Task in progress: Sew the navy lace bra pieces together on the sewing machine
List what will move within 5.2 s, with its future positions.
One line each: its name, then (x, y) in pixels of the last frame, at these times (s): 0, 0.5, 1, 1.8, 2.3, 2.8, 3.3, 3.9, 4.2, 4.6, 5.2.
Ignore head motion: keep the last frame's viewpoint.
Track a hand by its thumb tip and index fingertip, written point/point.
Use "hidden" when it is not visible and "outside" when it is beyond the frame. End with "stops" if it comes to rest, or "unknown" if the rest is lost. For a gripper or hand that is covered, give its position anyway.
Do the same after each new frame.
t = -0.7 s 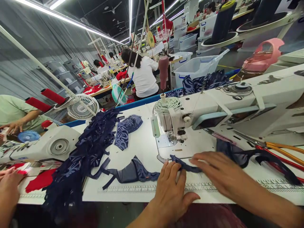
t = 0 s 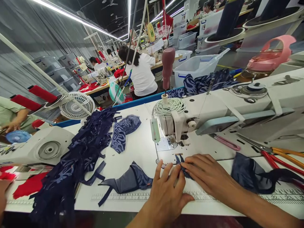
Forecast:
navy lace bra band with mesh wings: (181, 165) (182, 165) (182, 165) (182, 164) (181, 165) (180, 168) (179, 171) (183, 169) (183, 169) (186, 174) (190, 182)
left hand: (192, 195)/(183, 172) (190, 191)/(182, 166) (190, 193)/(183, 168) (193, 195)/(183, 168) (193, 199)/(184, 174) unknown
right hand: (192, 169)/(182, 167) (194, 169)/(183, 165) (195, 170)/(183, 166) (198, 172)/(183, 166) (199, 171)/(183, 166) unknown

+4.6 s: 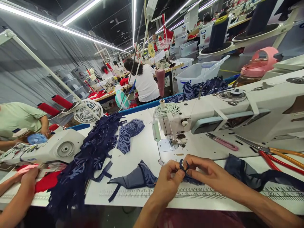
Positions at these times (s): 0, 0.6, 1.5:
navy lace bra band with mesh wings: (184, 169) (187, 175) (178, 173)
left hand: (186, 168)/(183, 174) (180, 173)/(180, 173) (175, 175)/(176, 181)
right hand: (185, 167)/(188, 173) (182, 171)/(190, 175) (180, 173)/(178, 170)

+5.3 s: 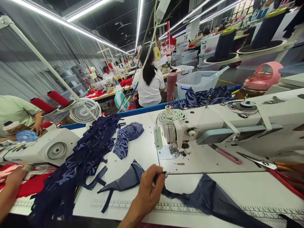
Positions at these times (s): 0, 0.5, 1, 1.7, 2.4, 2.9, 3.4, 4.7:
navy lace bra band with mesh wings: (165, 187) (169, 181) (178, 172) (181, 175) (182, 175) (182, 173) (181, 178) (185, 170)
left hand: (160, 175)/(162, 177) (165, 175)/(166, 167) (182, 189)/(182, 177) (190, 198)/(185, 182) (190, 196)/(185, 181) (191, 196)/(184, 181) (152, 189)/(156, 184) (150, 170)/(155, 163)

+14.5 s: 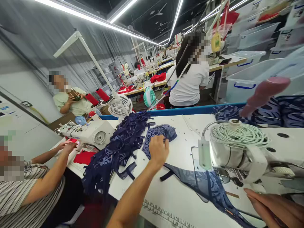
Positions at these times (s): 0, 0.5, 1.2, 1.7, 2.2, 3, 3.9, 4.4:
navy lace bra band with mesh wings: (273, 225) (288, 224) stops
navy lace bra cups: (159, 136) (158, 138) (184, 197) (180, 200) (183, 211) (188, 193) (193, 199) (193, 200)
left hand: (169, 144)/(166, 142) (147, 137)/(150, 135) (168, 171)/(179, 159) (176, 183)/(168, 189) (198, 196)/(199, 195) (200, 178)/(202, 177) (206, 147)/(202, 163) (197, 155)/(203, 170)

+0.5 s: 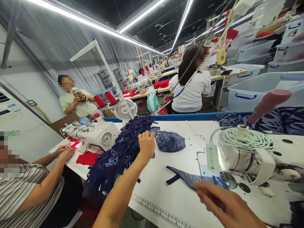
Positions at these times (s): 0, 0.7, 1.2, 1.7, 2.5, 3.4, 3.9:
navy lace bra cups: (164, 141) (194, 198) (190, 201) (194, 212) (195, 197) (203, 200) (203, 202)
left hand: (154, 140)/(156, 138) (177, 173)/(187, 162) (185, 185)/(177, 191) (208, 198)/(209, 197) (207, 183)/(208, 181) (215, 150)/(211, 166) (206, 158)/(211, 173)

